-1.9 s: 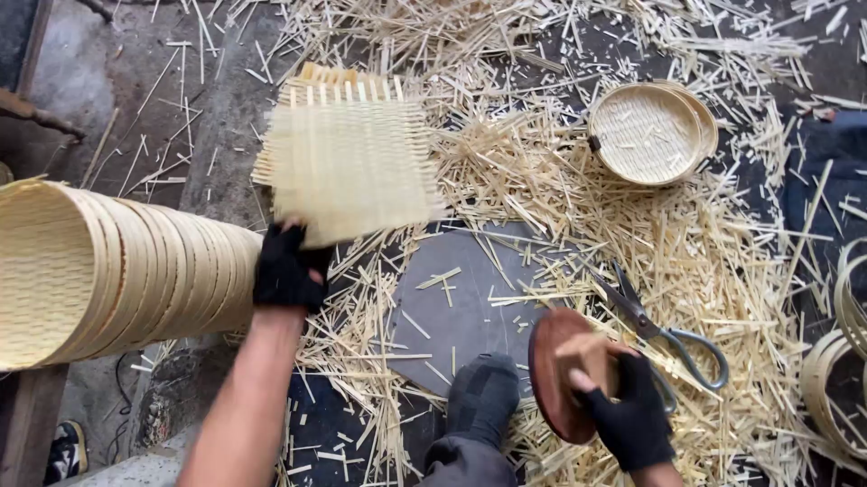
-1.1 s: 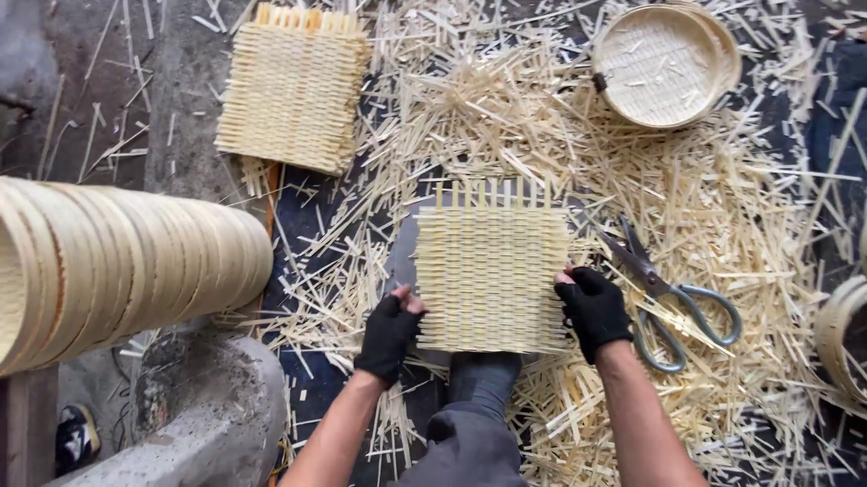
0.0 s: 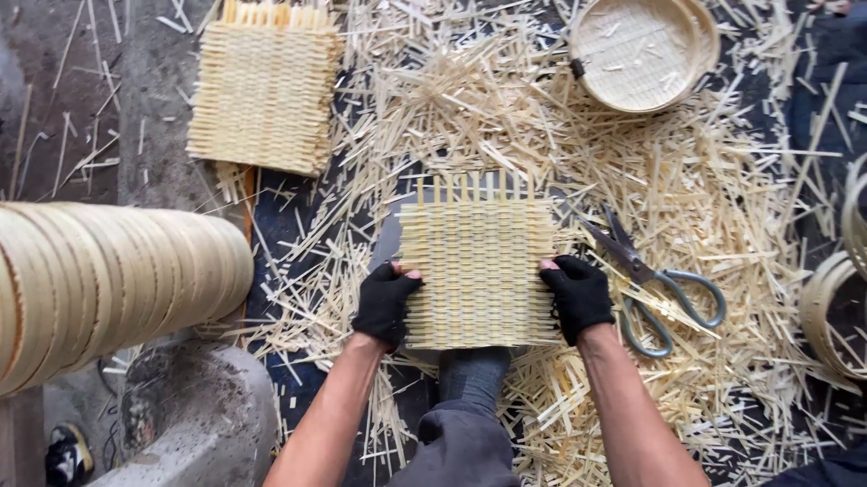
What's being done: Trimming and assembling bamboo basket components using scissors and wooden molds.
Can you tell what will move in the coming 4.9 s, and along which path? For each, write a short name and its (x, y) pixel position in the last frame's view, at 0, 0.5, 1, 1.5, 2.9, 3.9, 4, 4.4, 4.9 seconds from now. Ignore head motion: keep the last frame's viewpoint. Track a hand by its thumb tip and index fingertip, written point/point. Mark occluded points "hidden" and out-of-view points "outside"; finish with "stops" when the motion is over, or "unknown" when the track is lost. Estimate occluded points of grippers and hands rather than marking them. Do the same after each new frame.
woven bamboo mat: (477, 268) (496, 248) (495, 256) (483, 282) (484, 251) (548, 227) (547, 227) (491, 264) (475, 276)
thin bamboo hoop: hidden hidden hidden hidden hidden outside outside (597, 231) (515, 282)
left hand: (417, 276)/(416, 272) (422, 268)/(420, 258) (426, 274)/(424, 265) (420, 271)/(411, 263) (491, 328)/(486, 260) (510, 281)/(500, 238) (514, 278)/(506, 237) (483, 283)/(483, 256) (442, 281)/(439, 235)
right hand: (545, 267)/(545, 266) (571, 263)/(570, 257) (568, 266)/(567, 262) (541, 283)/(541, 287) (505, 326)/(498, 280) outside outside (647, 294)/(632, 290) (586, 291)/(568, 274)

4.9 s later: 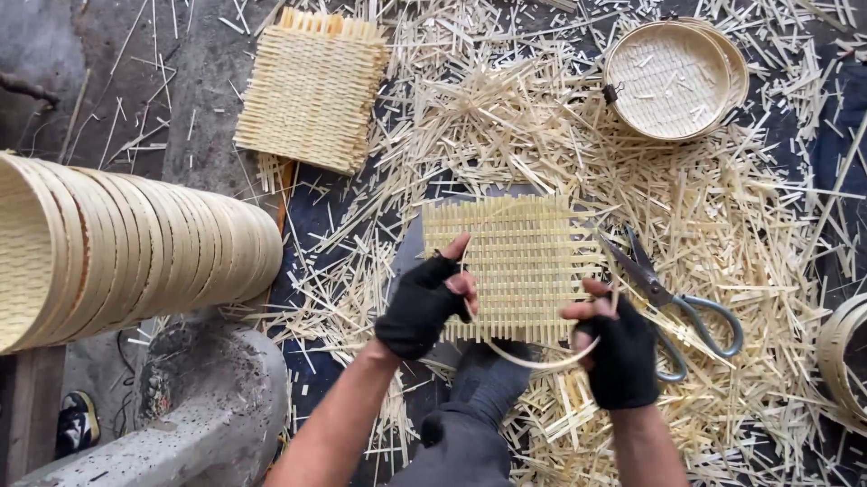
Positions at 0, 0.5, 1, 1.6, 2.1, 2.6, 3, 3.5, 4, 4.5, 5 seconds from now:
woven bamboo mat: (508, 268) (508, 268) (508, 268) (508, 268) (508, 268) (508, 268) (508, 268) (491, 274) (507, 282) (521, 294) (518, 290)
thin bamboo hoop: (534, 289) (513, 288) (526, 411) (528, 419) (521, 400) (509, 278) (497, 286) (492, 288) (496, 278) (497, 284) (491, 293)
left hand: (463, 281)/(463, 237) (411, 259)/(448, 242) (487, 317)/(496, 347) (500, 321)/(494, 354) (482, 310)/(484, 346) (445, 292)/(436, 258) (438, 292)/(429, 276) (435, 290)/(434, 274) (444, 281)/(443, 266) (445, 279)/(443, 264) (449, 267)/(438, 268)
right hand: (605, 305)/(588, 287) (578, 322)/(568, 326) (539, 332)/(541, 320) (530, 355)/(519, 332) (528, 336)/(536, 309) (583, 302)/(584, 276) (559, 278)/(562, 272) (549, 278)/(551, 280) (554, 270)/(557, 275) (554, 285)/(556, 290) (544, 284)/(540, 255)

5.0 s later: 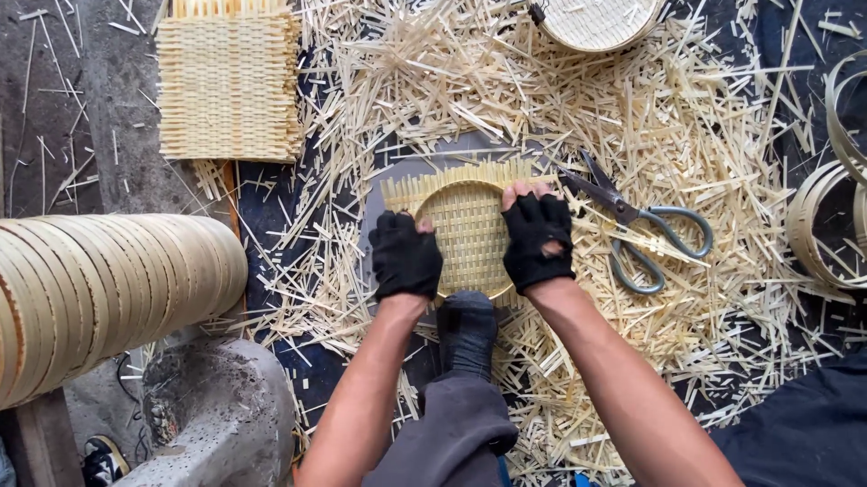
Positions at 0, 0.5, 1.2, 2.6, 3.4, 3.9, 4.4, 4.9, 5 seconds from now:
woven bamboo mat: (469, 238) (458, 238) (465, 236) (467, 243) (466, 249) (468, 249) (468, 235) (496, 230) (503, 220)
thin bamboo hoop: (469, 241) (461, 238) (465, 239) (466, 243) (468, 242) (471, 242) (473, 231) (497, 221) (504, 211)
left hand: (422, 224)/(412, 227) (418, 202)/(410, 216) (421, 201)/(412, 219) (426, 210)/(428, 183) (437, 178)/(432, 184) (442, 182)/(433, 179) (413, 216)/(421, 223) (426, 214)/(404, 206) (440, 227)/(421, 219)
right hand: (519, 218)/(508, 190) (504, 182)/(509, 195) (506, 186)/(508, 196) (470, 199)/(472, 167) (465, 164)/(469, 183) (463, 170)/(472, 184) (477, 157)/(485, 175) (557, 171)/(556, 186) (575, 192)/(572, 198)

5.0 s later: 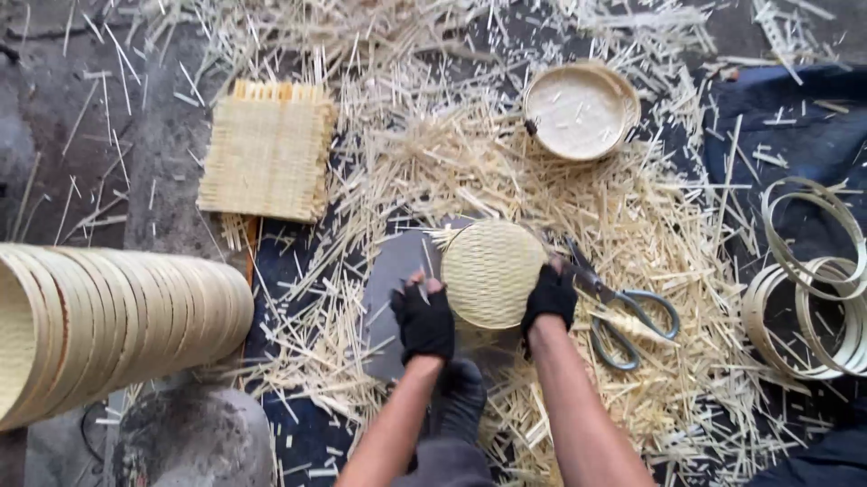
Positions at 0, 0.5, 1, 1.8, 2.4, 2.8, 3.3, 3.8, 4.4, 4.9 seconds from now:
woven bamboo mat: (493, 273) (494, 299) (490, 294) (508, 307) (482, 271) (474, 259) (489, 264) (567, 344) (430, 435) (429, 432)
round wooden mold with block handle: hidden hidden hidden hidden (483, 272) (474, 260) (489, 264) (467, 327) (428, 435) (427, 432)
thin bamboo hoop: (493, 273) (494, 299) (490, 295) (508, 310) (483, 274) (474, 262) (489, 266) (559, 345) (430, 435) (429, 432)
large metal scissors: (606, 295) (606, 295) (606, 295) (606, 295) (606, 295) (606, 295) (606, 295) (606, 295) (606, 295) (615, 253)
left hand: (436, 282)/(418, 274) (483, 247)/(481, 238) (469, 230)/(469, 242) (450, 245)/(458, 253) (428, 308)/(392, 267) (431, 306)/(396, 265) (437, 295)/(400, 250) (370, 307)/(338, 250) (565, 423)/(543, 352) (524, 405)/(548, 352)
right hand: (555, 258)/(553, 265) (505, 252)/(520, 240) (496, 229)/(501, 244) (561, 281)/(548, 284) (470, 302)/(468, 256) (461, 288)/(455, 254) (472, 278)/(470, 252) (595, 350)/(578, 315) (627, 374)/(589, 355) (628, 276)/(635, 268)

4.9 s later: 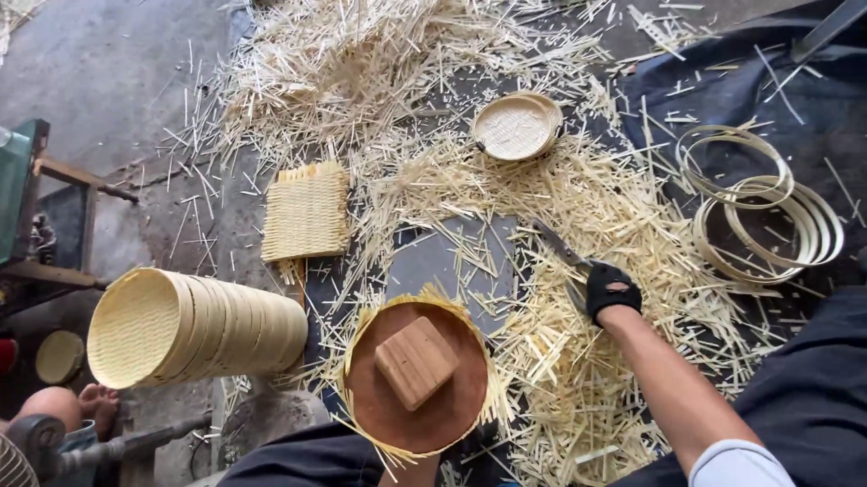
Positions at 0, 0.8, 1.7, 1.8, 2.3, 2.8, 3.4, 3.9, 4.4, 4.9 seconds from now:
woven bamboo mat: (419, 376) (455, 461) (444, 414) (437, 403) (437, 399) (432, 400) (449, 424) hidden hidden hidden
round wooden mold with block handle: (417, 376) (460, 460) (447, 411) (438, 402) (438, 397) (433, 400) (450, 424) hidden hidden hidden
thin bamboo hoop: (419, 376) (455, 461) (444, 414) (437, 403) (437, 399) (432, 400) (449, 424) hidden hidden hidden
large metal scissors: (583, 268) (555, 404) (555, 392) (557, 395) (554, 384) (556, 390) (555, 395) (560, 393) stops
left hand: (476, 341)/(497, 314) (407, 438)/(483, 404) (436, 428)/(472, 419) (416, 428)/(450, 419) (409, 437)/(443, 427) (415, 437)/(451, 427) (450, 412)/(491, 399) unknown
right hand: (593, 279)/(599, 274) (563, 432)/(568, 404) (567, 410)/(579, 398) (568, 414)/(583, 404) (565, 404)/(578, 392) (570, 409)/(581, 393) (571, 417)/(585, 387) (571, 414)/(572, 403) stops

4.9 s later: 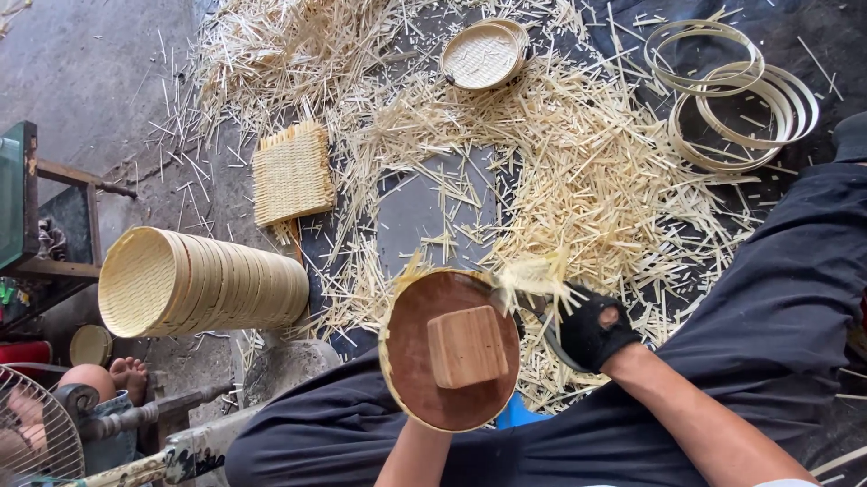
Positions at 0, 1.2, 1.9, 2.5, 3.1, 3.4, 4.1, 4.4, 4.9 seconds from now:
woven bamboo mat: hidden hidden hidden hidden hidden (444, 345) (453, 357) (470, 375) (465, 371)
round wooden mold with block handle: hidden hidden hidden hidden hidden (444, 345) (454, 357) (471, 375) (465, 371)
thin bamboo hoop: hidden hidden hidden hidden hidden (444, 345) (453, 357) (470, 375) (465, 371)
large metal scissors: (542, 306) (538, 301) (554, 306) (551, 305) (553, 310) (551, 304) (555, 304) (554, 311) (578, 278)
right hand: (552, 319)/(552, 307) (556, 320)/(565, 296) (563, 318)/(574, 302) (564, 319)/(569, 310) (565, 320)/(574, 315) (567, 319)/(575, 295) (579, 319)/(586, 297) (576, 322)/(578, 299) (584, 302)/(591, 282)

